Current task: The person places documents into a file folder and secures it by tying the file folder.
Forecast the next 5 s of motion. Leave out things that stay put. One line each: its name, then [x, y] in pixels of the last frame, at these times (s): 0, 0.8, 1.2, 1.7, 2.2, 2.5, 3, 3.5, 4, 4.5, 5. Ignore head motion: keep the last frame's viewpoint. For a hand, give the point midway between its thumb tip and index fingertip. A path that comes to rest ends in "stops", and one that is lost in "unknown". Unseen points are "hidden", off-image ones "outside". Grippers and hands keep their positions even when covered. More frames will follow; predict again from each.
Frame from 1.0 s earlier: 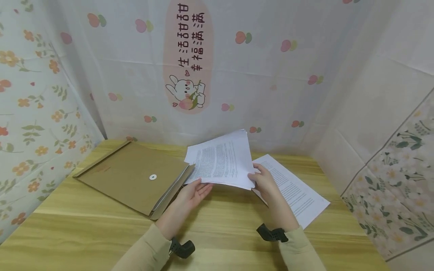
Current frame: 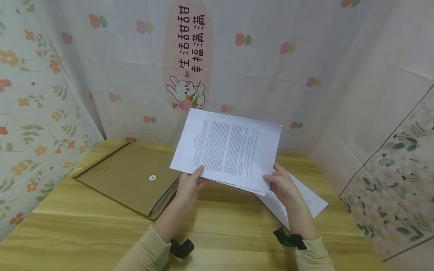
stack of printed papers with title page: [227, 151] [227, 159] [229, 173] [220, 189] [218, 198] [215, 201] [214, 201] [214, 195] [213, 185] [196, 188] [184, 191]
left hand: [205, 165] [194, 166] [180, 169] [170, 185] [164, 201] [160, 204] [160, 202] [164, 201] stops
right hand: [266, 169] [263, 171] [266, 183] [256, 197] [253, 206] [251, 207] [250, 208] [252, 200] [248, 190] [234, 187] [222, 194]

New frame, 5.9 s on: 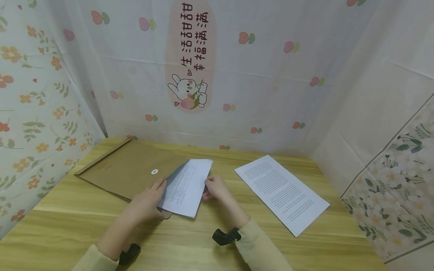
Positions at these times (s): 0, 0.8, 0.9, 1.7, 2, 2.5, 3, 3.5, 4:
left hand: [166, 200] [166, 200] [166, 200] [167, 200] [167, 200] [170, 202] [180, 192] [198, 180] [217, 188]
right hand: [206, 184] [189, 181] [188, 180] [179, 178] [180, 179] [180, 179] [197, 178] [234, 176] [274, 178]

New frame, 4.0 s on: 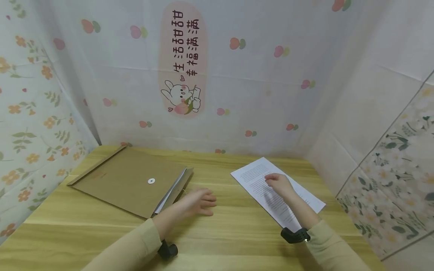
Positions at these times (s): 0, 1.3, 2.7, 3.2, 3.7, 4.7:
stack of printed text papers: [277, 193] [277, 193] [264, 193] [258, 192] [260, 175] [241, 169]
left hand: [213, 192] [240, 186] [244, 192] [236, 185] [229, 182] [209, 179]
right hand: [269, 180] [303, 179] [286, 184] [279, 179] [289, 171] [281, 175]

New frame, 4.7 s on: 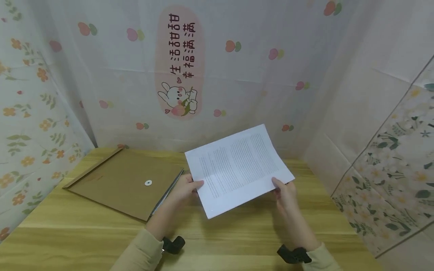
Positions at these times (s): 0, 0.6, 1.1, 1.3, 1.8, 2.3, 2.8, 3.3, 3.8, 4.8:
stack of printed text papers: [237, 169] [220, 189] [211, 190] [210, 189] [215, 192] [218, 194] [215, 198] [211, 198] [209, 192] [186, 197]
left hand: [206, 180] [185, 188] [176, 178] [170, 174] [166, 186] [167, 196] [161, 197] [160, 197] [165, 205] [167, 204]
right hand: [277, 175] [263, 197] [256, 202] [255, 202] [257, 203] [258, 206] [256, 209] [253, 207] [249, 201] [226, 202]

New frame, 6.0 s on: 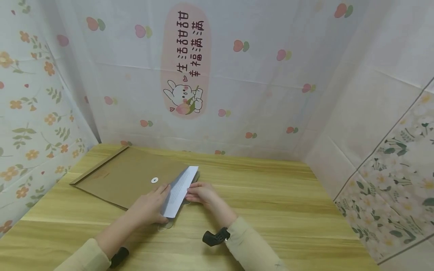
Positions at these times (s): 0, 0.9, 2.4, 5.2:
brown string-tie file folder: [133, 180] [134, 180] [134, 181] [145, 183]
right hand: [189, 190] [178, 188] [195, 186] [181, 207]

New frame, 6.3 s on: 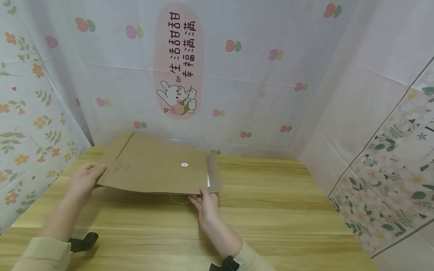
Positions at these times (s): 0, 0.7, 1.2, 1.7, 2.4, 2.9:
brown string-tie file folder: [159, 165] [208, 146] [219, 154] [226, 177] [219, 185] [219, 185]
left hand: [108, 166] [156, 165] [166, 163] [187, 187] [193, 157] [193, 129]
right hand: [201, 186] [234, 161] [256, 157] [261, 164] [250, 157] [255, 137]

